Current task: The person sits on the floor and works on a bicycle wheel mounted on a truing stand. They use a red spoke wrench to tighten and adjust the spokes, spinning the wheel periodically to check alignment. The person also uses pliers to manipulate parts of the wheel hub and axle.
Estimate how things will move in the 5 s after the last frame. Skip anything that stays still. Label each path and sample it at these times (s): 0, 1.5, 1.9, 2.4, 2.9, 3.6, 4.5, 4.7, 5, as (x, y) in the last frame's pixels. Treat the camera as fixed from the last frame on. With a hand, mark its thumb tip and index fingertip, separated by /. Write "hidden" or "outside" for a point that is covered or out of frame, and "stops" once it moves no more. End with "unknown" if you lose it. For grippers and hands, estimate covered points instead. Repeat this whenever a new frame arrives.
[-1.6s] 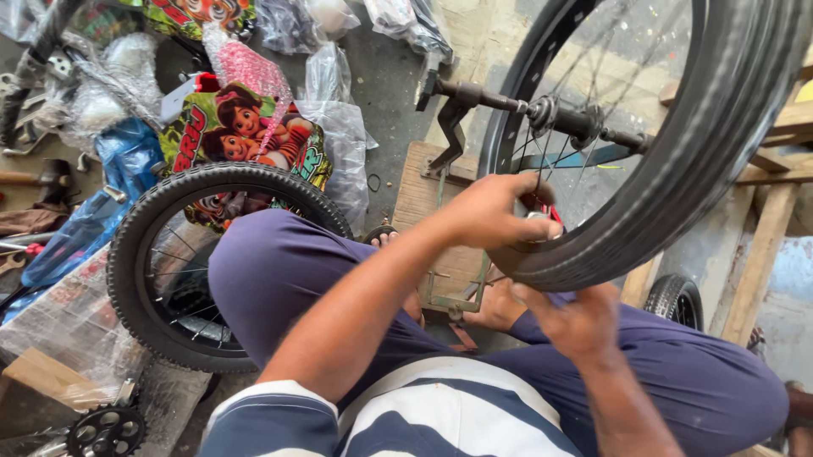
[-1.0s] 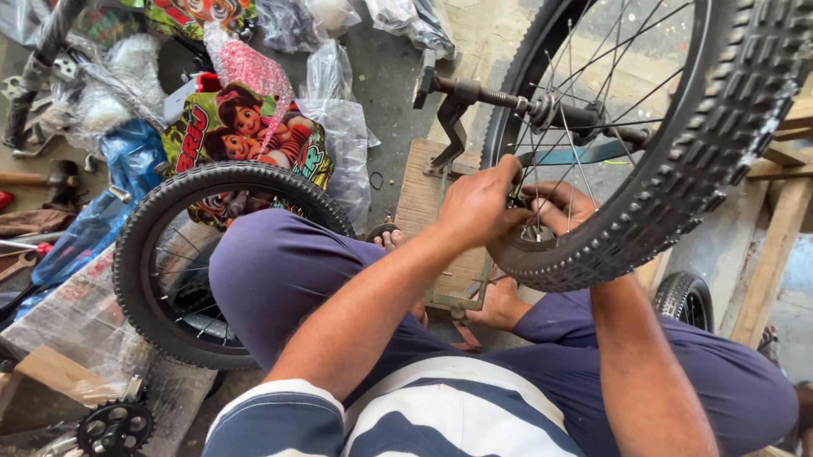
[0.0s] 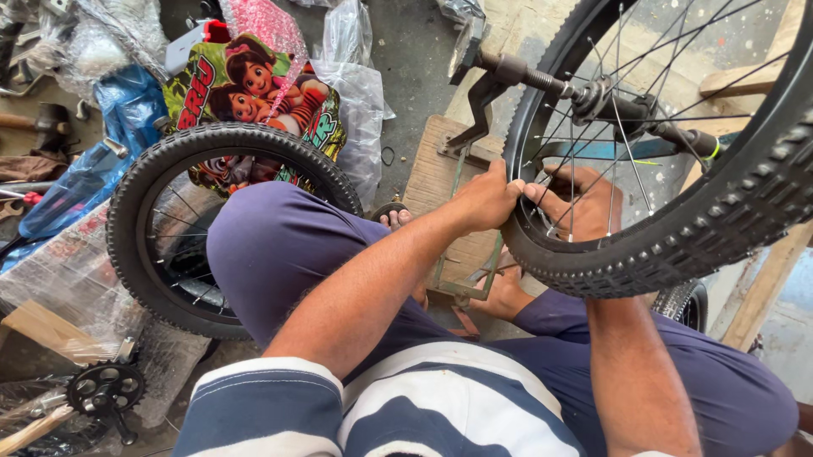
black spoked bicycle wheel with knobby tire: (642, 114) (630, 126) (629, 124) (643, 122) (644, 124) (644, 123) (636, 123) (636, 117) (638, 94)
small round metal spoke wrench: (527, 192) (538, 190) (532, 183) (533, 191) (536, 195) (537, 192) (538, 218) (539, 211) (541, 199)
left hand: (519, 183)/(501, 176) (521, 189)/(511, 176) (518, 187)/(511, 177) (524, 186)/(510, 177) (546, 165)/(545, 145) (546, 173)/(546, 163) (545, 207)/(530, 198) (546, 201)/(532, 170) (544, 194)/(556, 148)
right hand: (534, 190)/(546, 174) (535, 197)/(551, 177) (537, 190)/(542, 163) (533, 186)/(548, 177) (541, 201)/(552, 181) (540, 194)/(549, 182) (497, 276)/(513, 257) (498, 271)/(521, 248) (514, 269)/(536, 251)

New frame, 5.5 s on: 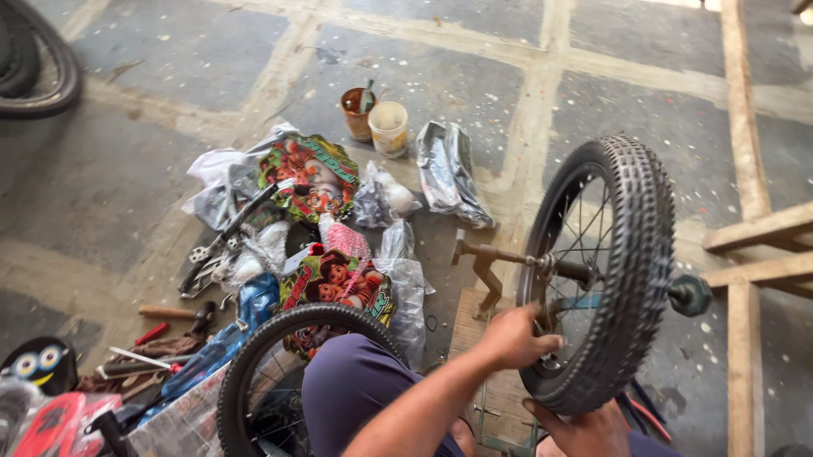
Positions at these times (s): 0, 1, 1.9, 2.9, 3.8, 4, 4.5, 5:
black spoked bicycle wheel with knobby tire: (591, 270) (598, 275) (619, 274) (618, 271) stops
small round metal spoke wrench: (548, 345) (554, 356) (545, 337) (548, 324) stops
left hand: (560, 347)/(545, 321) (549, 347)/(562, 325) (534, 329)/(520, 315) (534, 333)/(517, 325) stops
right hand: (534, 413)/(544, 381) (547, 419)/(560, 401) (556, 335)/(562, 329) (548, 333)/(554, 314) (551, 335)/(553, 320) (561, 329)/(548, 316) (559, 327)/(550, 316) (553, 336)/(552, 312)

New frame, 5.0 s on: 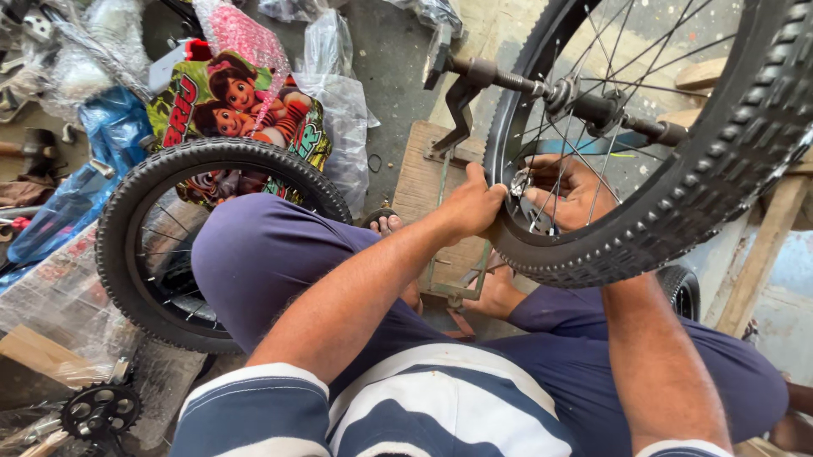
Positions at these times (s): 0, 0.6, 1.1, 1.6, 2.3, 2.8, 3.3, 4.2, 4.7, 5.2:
black spoked bicycle wheel with knobby tire: (625, 110) (625, 112) (623, 110) (620, 105) (618, 103) (621, 111) (621, 104) (619, 111) (615, 95) (625, 109)
small round metal spoke wrench: (521, 183) (519, 184) (522, 186) (519, 183) (527, 198) (527, 202) (531, 200) (525, 200) (532, 206) (540, 213)
left hand: (500, 186)/(480, 180) (500, 186)/(479, 177) (497, 185)/(477, 178) (499, 186)/(477, 182) (526, 158)/(533, 144) (525, 163)/(532, 146) (528, 160)/(532, 143) (526, 167)/(532, 153) (522, 188)/(523, 165) (543, 189)/(536, 171)
right hand: (528, 196)/(530, 164) (523, 186)/(521, 174) (524, 189)/(523, 170) (525, 187)/(535, 159) (535, 198)/(543, 180) (536, 202)/(533, 178) (531, 209)/(542, 186) (531, 196)/(529, 176) (520, 270)/(516, 239) (512, 274)/(525, 255)

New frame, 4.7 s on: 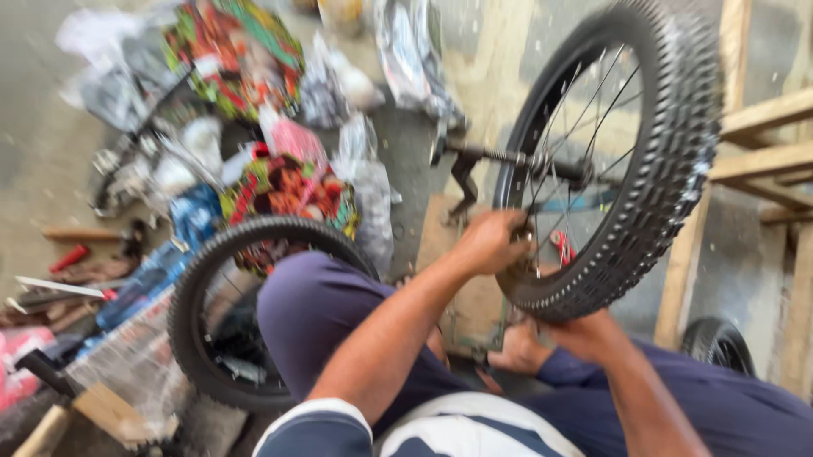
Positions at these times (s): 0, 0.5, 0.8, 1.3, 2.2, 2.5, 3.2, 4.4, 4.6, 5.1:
small round metal spoke wrench: (536, 262) (541, 266) (545, 268) (518, 224) (539, 264) (536, 253) (534, 264) (531, 254) (529, 254) (534, 248)
left hand: (528, 248)/(526, 229) (544, 246)/(536, 232) (545, 266)/(557, 253) (531, 237)/(533, 222) (544, 263)/(546, 244) (559, 270)/(549, 234) (543, 260)/(546, 250) (529, 254)/(525, 231) (519, 218)/(516, 207) (523, 218)/(522, 209)
right hand: (533, 319)/(526, 291) (525, 322)/(536, 306) (560, 325)/(574, 304) (553, 321)/(571, 298) (554, 318)/(574, 296) (550, 321)/(569, 298) (555, 319)/(575, 295) (534, 253)/(536, 240) (531, 255)/(536, 233) (543, 246)/(542, 233)

